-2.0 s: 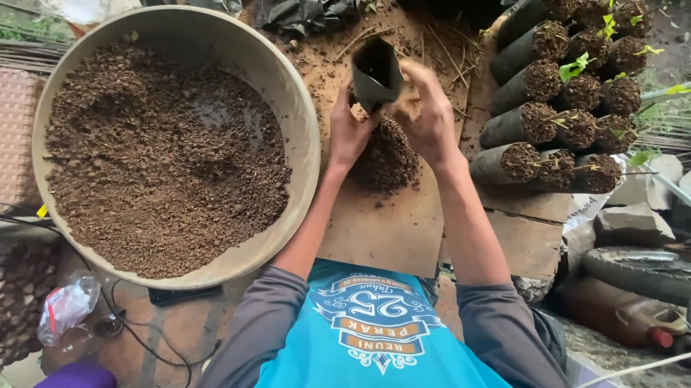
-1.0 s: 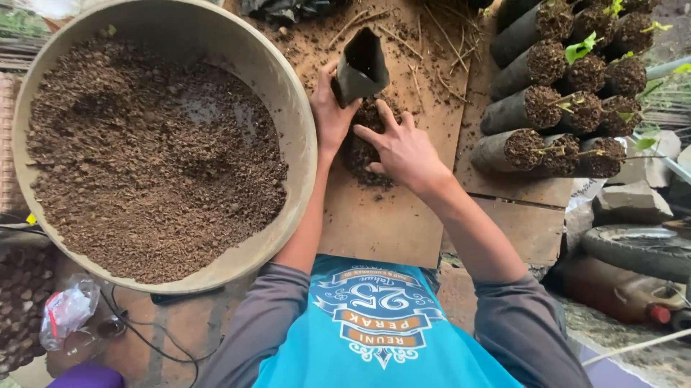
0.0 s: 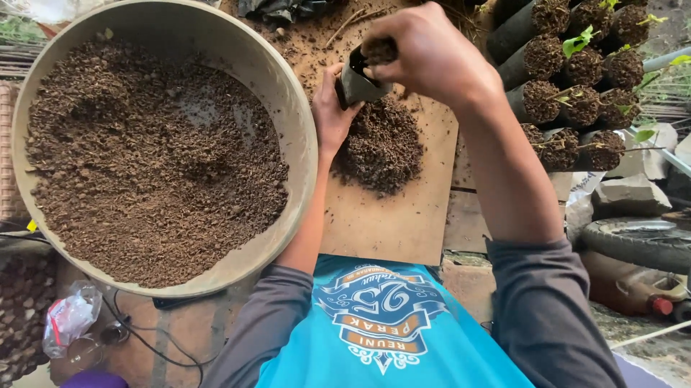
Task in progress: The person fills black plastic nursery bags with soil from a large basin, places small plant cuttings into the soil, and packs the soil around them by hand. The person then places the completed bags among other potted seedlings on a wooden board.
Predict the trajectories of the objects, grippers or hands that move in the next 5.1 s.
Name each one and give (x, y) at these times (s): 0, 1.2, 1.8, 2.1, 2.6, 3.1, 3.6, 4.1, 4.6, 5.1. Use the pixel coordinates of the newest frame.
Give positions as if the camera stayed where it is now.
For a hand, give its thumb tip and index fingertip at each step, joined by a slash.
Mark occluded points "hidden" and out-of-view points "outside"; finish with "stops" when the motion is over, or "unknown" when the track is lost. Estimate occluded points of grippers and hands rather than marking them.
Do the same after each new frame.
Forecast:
left hand: (371, 93)/(346, 70) (368, 91)/(341, 64) (364, 97)/(344, 69) (358, 94)/(335, 65) (361, 90)/(341, 67) (362, 99)/(331, 60) (383, 108)/(349, 59) (381, 102)/(349, 52) (388, 103)/(350, 49) (377, 114)/(351, 55)
right hand: (375, 70)/(374, 63) (361, 155)/(372, 115) (379, 158)/(361, 146) (371, 155)/(357, 134) (365, 67)/(356, 63) (365, 46)/(368, 36) (371, 175)/(363, 152) (384, 134)/(380, 118) (390, 70)/(384, 75) (374, 60)/(383, 48)

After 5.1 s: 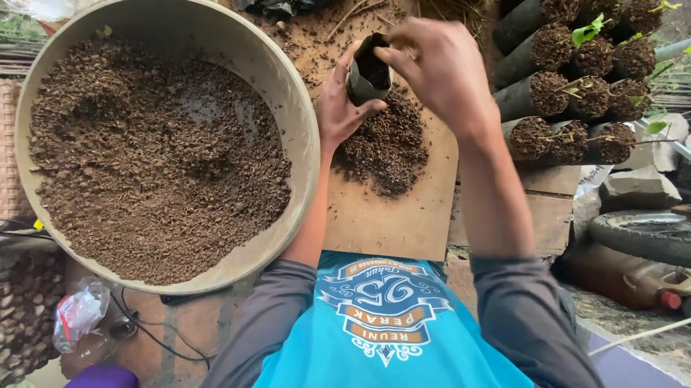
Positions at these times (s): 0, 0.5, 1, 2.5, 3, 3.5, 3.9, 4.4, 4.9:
black plastic nursery bag: (369, 71) (362, 70) (374, 75) (372, 67) (354, 57) (366, 68) (363, 70) (363, 70) (373, 79)
left hand: (381, 105)/(354, 45) (326, 74)/(341, 50) (383, 105)/(358, 51) (378, 88)/(346, 44) (358, 81)/(330, 42) (339, 78)/(338, 47) (356, 142)/(337, 103) (360, 115)/(324, 72) (390, 99)/(350, 50)
right hand: (377, 49)/(386, 36) (349, 159)/(347, 130) (392, 160)/(363, 141) (421, 58)/(421, 56) (373, 124)/(364, 120) (372, 147)/(371, 132) (408, 141)/(390, 117) (373, 213)/(363, 156) (363, 177)/(358, 143)

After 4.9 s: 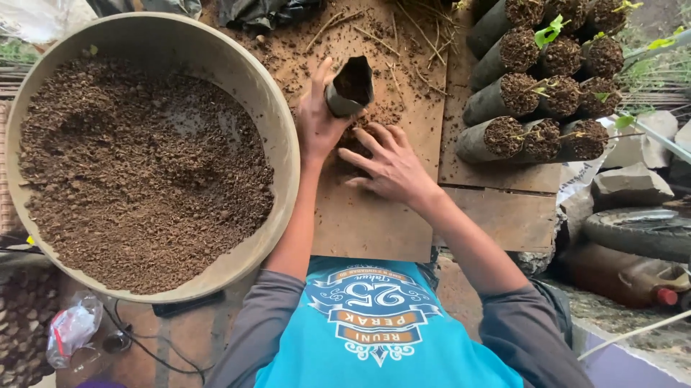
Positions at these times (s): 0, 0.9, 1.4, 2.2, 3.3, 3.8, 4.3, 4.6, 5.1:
left hand: (367, 106)/(326, 61) (364, 107)/(313, 56) (362, 107)/(311, 56) (356, 100)/(313, 56) (292, 131)/(294, 92) (327, 91)/(342, 54) (378, 103)/(327, 56) (383, 109)/(332, 56) (324, 92)/(347, 57)
right hand: (346, 183)/(340, 149) (363, 88)/(364, 93) (345, 41)/(338, 42) (325, 105)/(341, 76) (325, 153)/(336, 129) (351, 168)/(348, 145) (357, 164)/(350, 138) (366, 152)/(372, 156) (375, 43)/(366, 51)

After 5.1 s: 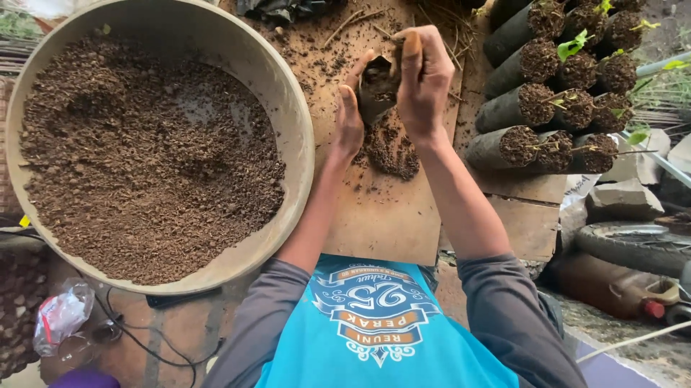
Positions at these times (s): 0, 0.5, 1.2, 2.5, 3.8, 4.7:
left hand: (347, 88)/(370, 54) (349, 98)/(364, 59) (353, 82)/(379, 60) (347, 93)/(370, 68) (133, 275)/(183, 194) (138, 247)/(180, 206)
right hand: (410, 41)/(397, 49) (390, 110)/(426, 57) (358, 108)/(386, 65) (373, 115)/(395, 78) (201, 137)/(190, 92) (186, 178)/(182, 156)

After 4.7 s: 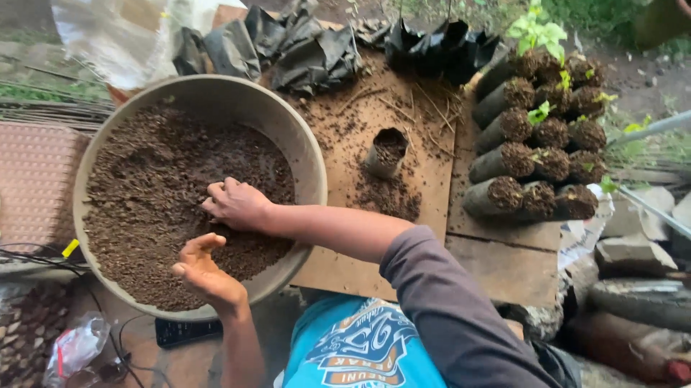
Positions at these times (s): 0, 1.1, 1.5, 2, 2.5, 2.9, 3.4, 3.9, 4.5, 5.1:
thin plant cutting: hidden hidden hidden hidden hidden (413, 142) (419, 139) (402, 136) (393, 142) (395, 142)
left hand: (174, 271)/(211, 238) (354, 152)/(369, 124) (366, 145)/(390, 129) (370, 140)/(389, 127) (380, 147)/(390, 129) (400, 168)/(394, 140) (408, 177)/(382, 122) (410, 174)/(385, 121) (411, 171)/(387, 119) (391, 161)/(390, 124)
right hand: (213, 218)/(213, 199) (395, 101)/(392, 114) (404, 116)/(398, 115) (405, 158)/(387, 135) (394, 167)/(389, 142) (430, 143)/(430, 141) (420, 142)/(421, 134) (399, 139)/(406, 132) (395, 152)/(400, 137) (394, 142)/(401, 138)

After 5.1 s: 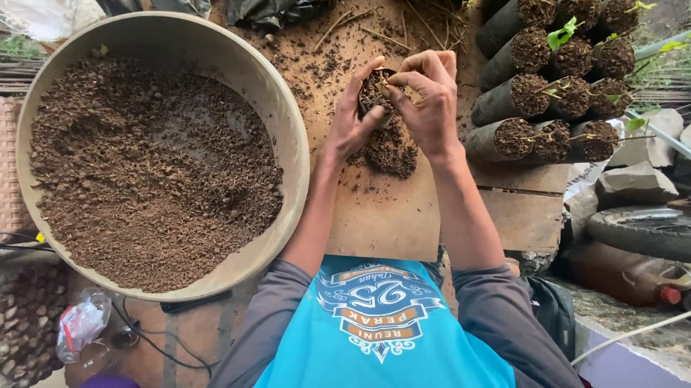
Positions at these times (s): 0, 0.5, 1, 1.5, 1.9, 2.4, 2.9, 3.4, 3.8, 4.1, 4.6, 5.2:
black plastic nursery bag: (378, 97) (382, 99) (380, 98) (379, 99) (380, 97) (376, 106) (378, 97) (378, 97) (386, 84) (385, 62) (385, 86) (388, 94)
thin plant cutting: (383, 84) (382, 85) (382, 86) (382, 86) (383, 84) (380, 83) (381, 82) (381, 82) (390, 73) (387, 49) (388, 76) (390, 84)
left hand: (380, 108)/(378, 60) (376, 96)/(384, 68) (346, 95)/(377, 67) (352, 95)/(378, 66) (354, 96)/(379, 63) (360, 105)/(379, 66) (326, 107)/(347, 67) (314, 136)/(318, 90) (396, 114)/(379, 70) (399, 90)/(372, 48) (394, 116)/(366, 65) (402, 126)/(370, 57)
right hand: (383, 83)/(391, 77) (430, 87)/(418, 76) (380, 167)/(361, 143) (390, 154)/(382, 145) (411, 76)/(414, 42) (385, 113)/(388, 63) (399, 143)/(412, 112) (326, 148)/(324, 125) (385, 143)/(382, 130) (363, 140)/(367, 107) (372, 174)/(373, 154) (391, 184)/(379, 168)

